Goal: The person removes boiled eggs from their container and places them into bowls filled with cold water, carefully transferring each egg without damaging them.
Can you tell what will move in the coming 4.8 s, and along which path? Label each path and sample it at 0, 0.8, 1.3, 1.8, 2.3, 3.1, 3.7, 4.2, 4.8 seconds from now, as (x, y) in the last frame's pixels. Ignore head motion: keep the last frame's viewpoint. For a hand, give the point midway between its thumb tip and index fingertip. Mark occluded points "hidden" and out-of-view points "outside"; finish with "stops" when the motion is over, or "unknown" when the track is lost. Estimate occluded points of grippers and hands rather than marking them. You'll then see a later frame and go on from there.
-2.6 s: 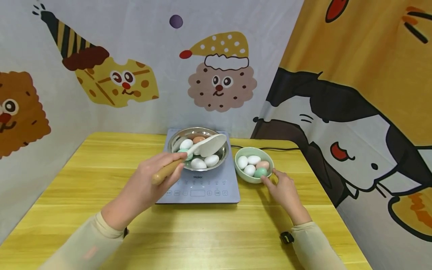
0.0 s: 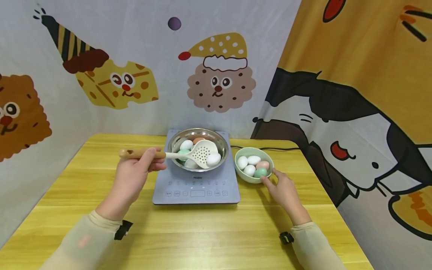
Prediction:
white slotted spoon with wooden handle: (173, 155) (177, 147) (206, 147) (216, 152) (220, 148) (164, 156) (171, 157) (164, 157) (171, 150)
white egg: (213, 160) (224, 149) (247, 152) (248, 161) (253, 171) stops
white egg: (191, 164) (191, 164) (191, 164) (191, 164) (191, 164) (191, 164) (205, 163) (208, 161) (219, 149)
left hand: (160, 149) (163, 141) (191, 140) (208, 146) (212, 149) (154, 170) (161, 162) (149, 152) (156, 144)

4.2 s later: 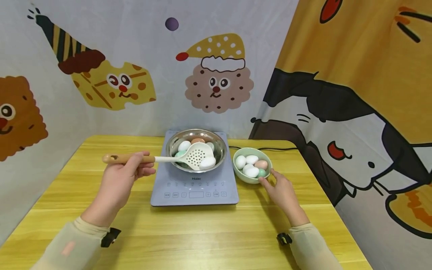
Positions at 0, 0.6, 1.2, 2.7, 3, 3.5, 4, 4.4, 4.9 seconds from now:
white slotted spoon with wooden handle: (163, 159) (170, 151) (214, 145) (162, 154) (166, 154) (166, 154) (172, 162) (175, 165) (163, 154)
white egg: (207, 162) (218, 150) (249, 151) (251, 159) stops
mint green egg: (181, 156) (181, 156) (181, 156) (181, 156) (181, 156) (181, 156) (189, 162) (198, 166) (207, 164)
gray egg: (200, 153) (200, 153) (200, 153) (200, 153) (200, 153) (200, 153) (206, 157) (214, 157) (214, 157)
left hand: (147, 154) (154, 146) (199, 138) (153, 167) (158, 168) (163, 170) (166, 180) (168, 177) (149, 149)

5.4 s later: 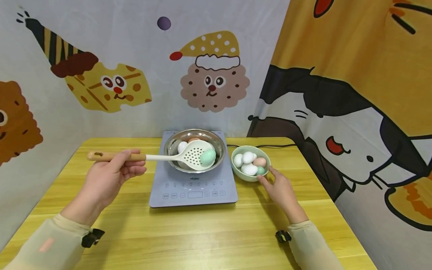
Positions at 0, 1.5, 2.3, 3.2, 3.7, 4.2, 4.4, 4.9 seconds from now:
white slotted spoon with wooden handle: (155, 157) (211, 139) (218, 133) (187, 143) (184, 151) (181, 159) (176, 156) (159, 154)
mint green egg: (208, 157) (244, 146) (245, 150) stops
left hand: (137, 150) (198, 130) (211, 127) (180, 151) (179, 162) (174, 165) (167, 160) (145, 149)

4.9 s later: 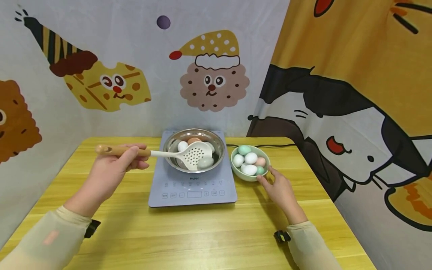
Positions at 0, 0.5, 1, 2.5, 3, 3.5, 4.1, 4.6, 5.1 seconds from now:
white slotted spoon with wooden handle: (159, 154) (154, 157) (159, 144) (216, 139) (208, 131) (178, 136) (185, 142) (182, 154) (167, 157)
gray egg: (205, 162) (204, 161) (211, 145) (243, 158) (240, 163) stops
gray-green egg: (209, 147) (209, 147) (209, 147) (209, 147) (209, 147) (209, 147) (210, 150) (209, 161) (205, 163)
left hand: (144, 148) (135, 148) (144, 136) (209, 132) (198, 130) (171, 145) (179, 150) (175, 155) (155, 152)

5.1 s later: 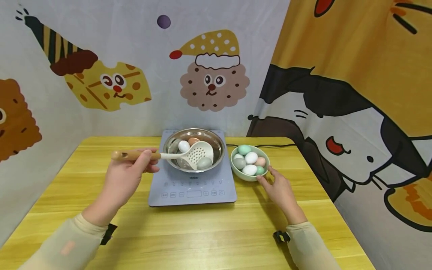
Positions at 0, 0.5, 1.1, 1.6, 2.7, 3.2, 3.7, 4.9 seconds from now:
white slotted spoon with wooden handle: (167, 156) (157, 156) (160, 150) (203, 140) (216, 138) (207, 129) (164, 134) (184, 151)
gray-green egg: (205, 163) (202, 159) (205, 153) (242, 146) (243, 152) (236, 153) stops
brown egg: (194, 142) (194, 142) (194, 142) (194, 142) (194, 142) (194, 142) (194, 142) (205, 161)
left hand: (155, 151) (141, 149) (144, 142) (186, 131) (209, 136) (197, 132) (158, 141) (178, 157)

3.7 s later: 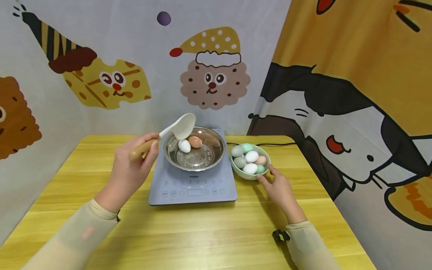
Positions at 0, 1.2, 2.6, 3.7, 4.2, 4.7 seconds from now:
white slotted spoon with wooden handle: (164, 133) (185, 150) (159, 155) (219, 144) (232, 142) (228, 148)
brown egg: (195, 142) (207, 160) (204, 148) (257, 144) (270, 150) (262, 150)
left hand: (159, 140) (179, 156) (142, 148) (204, 134) (218, 130) (214, 137)

